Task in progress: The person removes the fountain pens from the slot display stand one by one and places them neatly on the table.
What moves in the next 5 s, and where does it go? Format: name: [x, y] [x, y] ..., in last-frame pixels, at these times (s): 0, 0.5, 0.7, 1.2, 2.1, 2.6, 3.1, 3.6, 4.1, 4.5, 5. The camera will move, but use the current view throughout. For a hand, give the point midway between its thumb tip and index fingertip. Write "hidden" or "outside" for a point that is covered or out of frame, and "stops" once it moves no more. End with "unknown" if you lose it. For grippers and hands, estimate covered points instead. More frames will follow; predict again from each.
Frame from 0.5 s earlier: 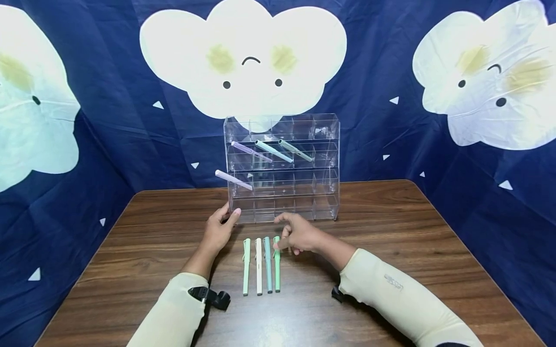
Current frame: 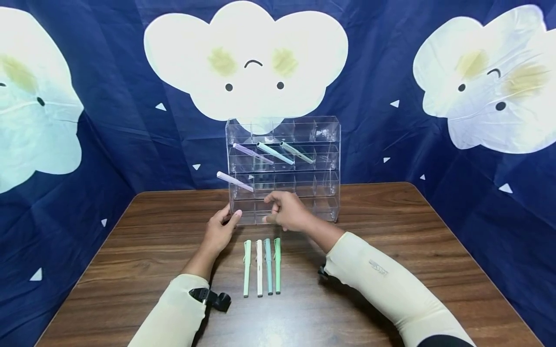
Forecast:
pale lilac fountain pen: [235, 182] [235, 182] [235, 182] [235, 182] [237, 181] [237, 167] [236, 160] [255, 179] [277, 206] [287, 222] [292, 248]
right hand: [255, 211] [239, 182] [236, 178] [227, 180] [224, 180] [225, 164] [227, 152] [250, 164] [269, 187] [278, 206] [281, 234]

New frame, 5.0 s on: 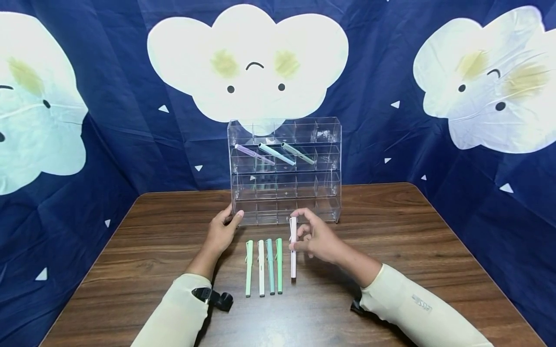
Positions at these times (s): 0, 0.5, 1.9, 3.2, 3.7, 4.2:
pale lilac fountain pen: [294, 248] [292, 256] [291, 265] stops
right hand: [283, 234] [283, 242] [280, 250] [286, 212] [291, 181] [292, 150]

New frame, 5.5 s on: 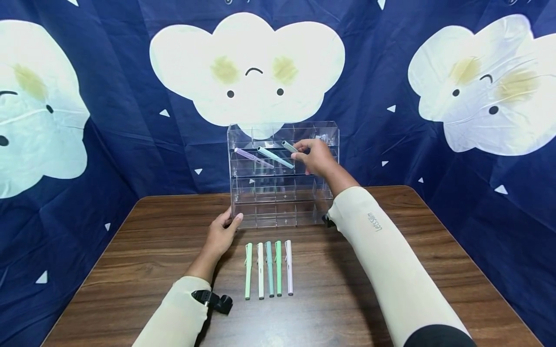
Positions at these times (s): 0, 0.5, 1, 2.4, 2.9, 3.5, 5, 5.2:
grayish teal fountain pen: [296, 152] [295, 142] [293, 135] [305, 202] [303, 229] [306, 254] [300, 266] [300, 266]
right hand: [284, 152] [282, 141] [279, 131] [293, 184] [290, 214] [293, 237] [286, 252] [286, 251]

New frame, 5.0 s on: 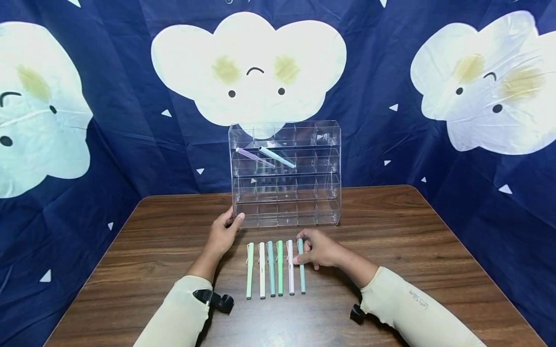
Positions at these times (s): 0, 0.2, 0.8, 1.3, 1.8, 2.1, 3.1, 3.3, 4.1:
right hand: [288, 251] [288, 251] [287, 246] [283, 220] [280, 182] [278, 163] [266, 150] [265, 153] [262, 157]

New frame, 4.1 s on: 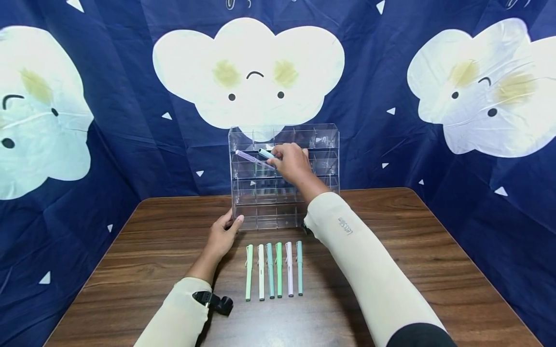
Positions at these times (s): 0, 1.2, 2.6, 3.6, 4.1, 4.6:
light blue fountain pen: [275, 160] [279, 140] [295, 209] [310, 249] [311, 259] [310, 264]
right hand: [262, 160] [268, 137] [284, 189] [299, 231] [300, 242] [299, 248]

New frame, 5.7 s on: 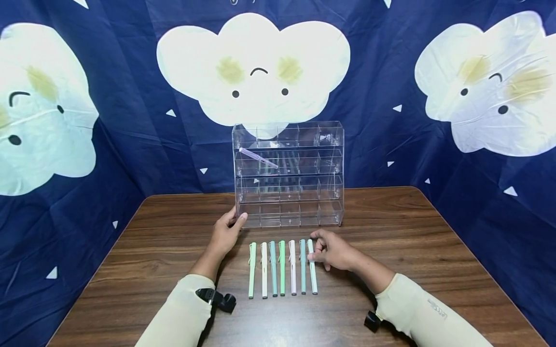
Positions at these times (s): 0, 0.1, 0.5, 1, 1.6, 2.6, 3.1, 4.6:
right hand: [302, 248] [302, 246] [302, 244] [303, 227] [290, 197] [258, 152] [251, 156] [246, 149]

